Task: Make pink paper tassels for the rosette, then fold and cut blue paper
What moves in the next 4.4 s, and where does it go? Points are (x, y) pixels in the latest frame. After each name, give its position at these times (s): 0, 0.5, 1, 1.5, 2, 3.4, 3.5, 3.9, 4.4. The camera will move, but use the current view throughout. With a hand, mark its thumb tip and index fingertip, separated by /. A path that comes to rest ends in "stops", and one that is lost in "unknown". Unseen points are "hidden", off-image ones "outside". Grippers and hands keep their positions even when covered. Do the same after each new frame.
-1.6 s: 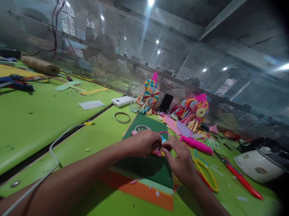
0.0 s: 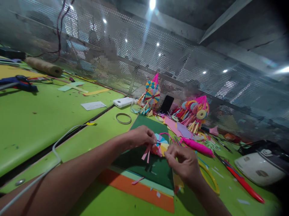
multicolored paper rosette with pink tassels: (160, 146) (160, 145) (159, 144) (159, 145) (158, 145) (165, 147) (165, 148) (163, 153) (163, 151)
left hand: (159, 144)/(156, 146) (159, 147)/(158, 148) (160, 148)/(160, 148) (159, 149)/(158, 150) (156, 151)/(158, 151) (163, 149)/(167, 151) (166, 150)/(169, 154) (165, 146)/(168, 147) (160, 143)/(163, 145)
right hand: (166, 153)/(173, 165) (163, 150)/(159, 150) (163, 152)/(159, 151) (162, 150)/(158, 152) (161, 152)/(157, 151) (166, 149)/(164, 141) (167, 149)/(165, 140) (166, 145)/(163, 144) (165, 145)/(163, 147)

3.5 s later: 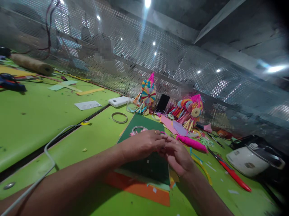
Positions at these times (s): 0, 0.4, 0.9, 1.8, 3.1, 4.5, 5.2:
multicolored paper rosette with pink tassels: (161, 145) (158, 150) (159, 148) (156, 150) (156, 148) (152, 146) (178, 122)
white tape ring: (140, 131) (140, 131) (140, 131) (140, 131) (140, 131) (141, 130) (129, 126)
left hand: (161, 147)/(164, 151) (160, 144)/(163, 145) (156, 141)/(158, 142) (155, 142)/(149, 147) (151, 150)/(144, 150) (145, 133)/(141, 135) (135, 125)/(130, 125)
right hand: (162, 146)/(160, 138) (161, 142)/(159, 141) (161, 142)/(159, 145) (159, 145)/(157, 141) (162, 142)/(161, 144) (156, 147)/(164, 147) (189, 127)/(191, 128)

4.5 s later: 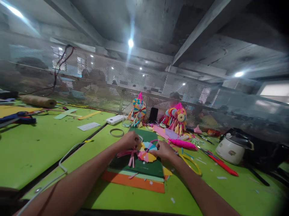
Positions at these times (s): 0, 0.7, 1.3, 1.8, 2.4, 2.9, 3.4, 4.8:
multicolored paper rosette with pink tassels: (148, 151) (161, 125) (159, 119) (158, 121) (153, 106) (155, 114) (157, 117) (151, 112)
white tape ring: (137, 139) (126, 138) (127, 140) stops
left hand: (140, 141)/(137, 144) (131, 136)/(127, 137) (139, 138)/(152, 131) (156, 121)/(163, 127) (156, 107)/(155, 111) (155, 117)/(151, 123) (156, 120)/(151, 125) (151, 113)/(151, 114)
right hand: (151, 151)/(157, 150) (168, 127)/(171, 128) (171, 114)/(173, 115) (169, 110)/(170, 111) (156, 124)/(155, 124) (157, 130)/(157, 130) (150, 134)/(151, 136) (152, 140)/(150, 141)

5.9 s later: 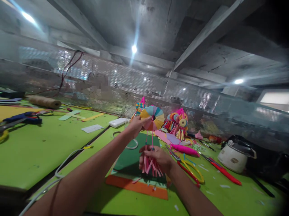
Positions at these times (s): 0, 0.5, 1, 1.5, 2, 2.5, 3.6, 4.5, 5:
multicolored paper rosette with pink tassels: (152, 118) (149, 116) (144, 113) (146, 113) (147, 115) (148, 115) (139, 108) (146, 113) (149, 116)
left hand: (153, 118)/(152, 118) (150, 115)/(149, 115) (146, 112)/(146, 112) (147, 113)/(146, 114) (148, 114)/(147, 114) (149, 115)/(147, 114) (139, 107)/(138, 108) (147, 112)/(146, 112) (151, 115)/(150, 113)
right hand: (146, 152)/(140, 152) (142, 155)/(143, 160) (141, 157)/(133, 163) (148, 147)/(145, 150) (147, 149)/(145, 144) (148, 151)/(149, 155) (151, 169)/(146, 184) (152, 207)/(150, 180) outside

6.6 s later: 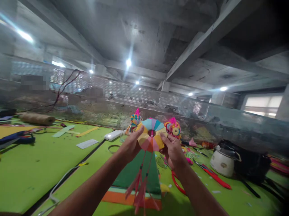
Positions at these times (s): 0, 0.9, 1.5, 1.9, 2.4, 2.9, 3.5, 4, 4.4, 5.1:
multicolored paper rosette with pink tassels: (152, 134) (147, 149) (147, 149) (144, 142) (142, 135) (142, 136) (144, 143) (144, 143) (142, 142) (141, 145)
left hand: (144, 130)/(150, 130) (146, 145)/(147, 145) (147, 145)/(147, 144) (143, 139)/(143, 139) (142, 131)/(141, 130) (142, 133)/(140, 131) (144, 140)/(143, 138) (143, 140)/(143, 138) (142, 139)/(142, 138) (140, 141)/(140, 141)
right hand: (161, 134)/(158, 138) (149, 132)/(148, 134) (150, 133)/(149, 134) unknown

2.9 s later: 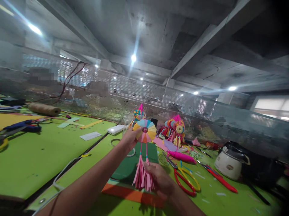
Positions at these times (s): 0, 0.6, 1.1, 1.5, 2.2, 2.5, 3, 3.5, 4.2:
multicolored paper rosette with pink tassels: (145, 131) (147, 139) (147, 139) (145, 138) (144, 140) (143, 143) (145, 147) (147, 155) (145, 153)
left hand: (145, 128)/(144, 127) (147, 135)/(146, 134) (146, 136)/(146, 134) (145, 134)/(145, 133) (143, 136)/(142, 136) (144, 138)/(142, 139) (146, 142)/(144, 143) (145, 150)/(146, 148) (153, 166)/(155, 166)
right hand: (146, 164)/(140, 171) (162, 139)/(159, 143) (159, 141)/(150, 145) (143, 161)/(142, 157) (148, 161)/(146, 156) (150, 160)/(147, 155) (154, 164)/(152, 158) (151, 165)/(153, 161) (157, 161)/(154, 157)

